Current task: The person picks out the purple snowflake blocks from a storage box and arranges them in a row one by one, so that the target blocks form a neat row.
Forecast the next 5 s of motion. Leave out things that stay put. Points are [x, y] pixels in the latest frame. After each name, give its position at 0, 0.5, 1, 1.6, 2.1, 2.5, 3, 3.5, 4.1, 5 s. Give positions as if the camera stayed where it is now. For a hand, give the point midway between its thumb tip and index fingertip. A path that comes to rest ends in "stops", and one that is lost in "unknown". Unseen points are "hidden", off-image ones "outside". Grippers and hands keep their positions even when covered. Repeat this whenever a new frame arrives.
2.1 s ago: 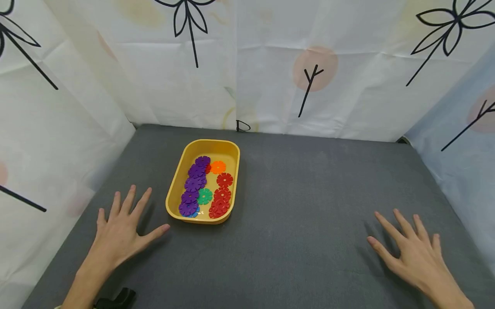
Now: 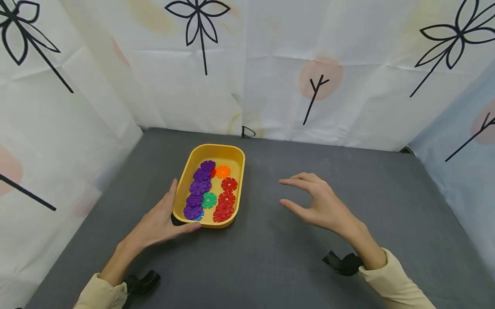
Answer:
purple snowflake block: [195, 201] [195, 201] [195, 201] [195, 201] [195, 202] [199, 205] [201, 204] [199, 203] [205, 186] [271, 186]
right hand: [281, 195] [255, 192] [215, 190] [187, 200] [188, 209] [193, 213] [194, 208] [192, 206] [201, 187] [266, 187]

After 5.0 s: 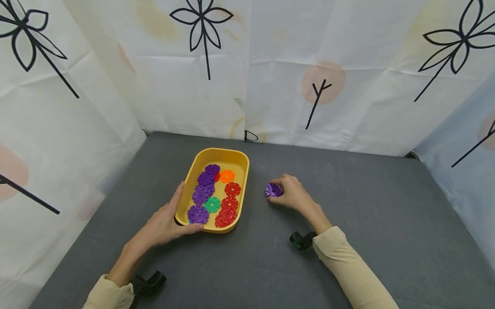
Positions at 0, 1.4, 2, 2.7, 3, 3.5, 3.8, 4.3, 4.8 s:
purple snowflake block: [200, 215] [200, 215] [200, 215] [200, 215] [200, 215] [201, 209] [202, 203] [220, 192] [254, 184]
right hand: [269, 191] [241, 190] [195, 210] [191, 220] [193, 219] [194, 213] [194, 206] [214, 193] [249, 185]

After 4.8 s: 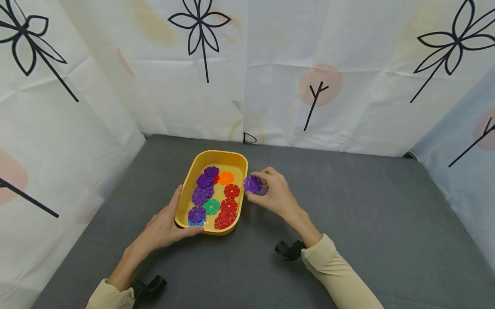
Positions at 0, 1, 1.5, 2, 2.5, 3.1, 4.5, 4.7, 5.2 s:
purple snowflake block: [253, 185] [290, 195] stops
right hand: [247, 186] [285, 196] [284, 198] [283, 195] [262, 187] [221, 184] [191, 217] stops

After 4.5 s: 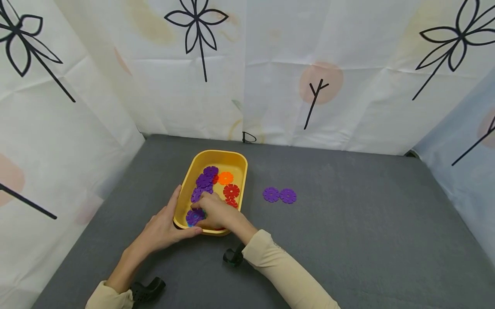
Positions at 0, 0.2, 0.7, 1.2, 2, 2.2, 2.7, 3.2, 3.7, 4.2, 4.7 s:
purple snowflake block: [195, 216] [194, 217] [194, 218] [195, 215] [197, 203] [202, 193] [250, 185] [293, 188] [309, 196] [307, 197] [305, 197]
right hand: [190, 218] [190, 219] [188, 220] [190, 218] [191, 206] [197, 197] [246, 187] [290, 190] [306, 197] [304, 199] [300, 196]

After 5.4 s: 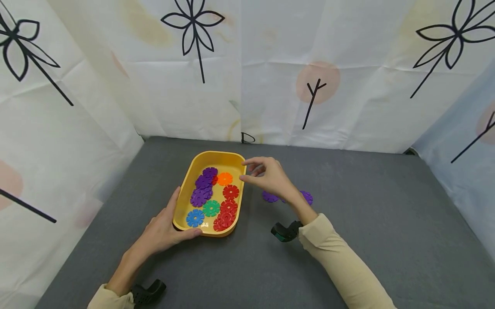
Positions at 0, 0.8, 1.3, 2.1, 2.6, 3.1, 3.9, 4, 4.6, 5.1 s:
purple snowflake block: [199, 199] [199, 199] [199, 199] [201, 199] [198, 198] [204, 193] [282, 182] [294, 186] [324, 198] [321, 199]
right hand: [239, 173] [202, 166] [192, 199] [195, 203] [192, 200] [199, 196] [279, 185] [291, 188] [320, 200] [318, 202]

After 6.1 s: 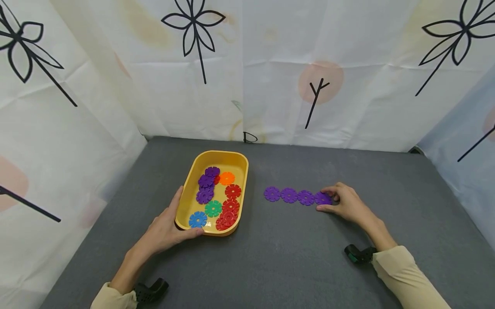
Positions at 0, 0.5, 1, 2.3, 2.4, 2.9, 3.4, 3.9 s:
right hand: [318, 201] [295, 185] [232, 189] [202, 203] [201, 204] [201, 203] [200, 197] [203, 205]

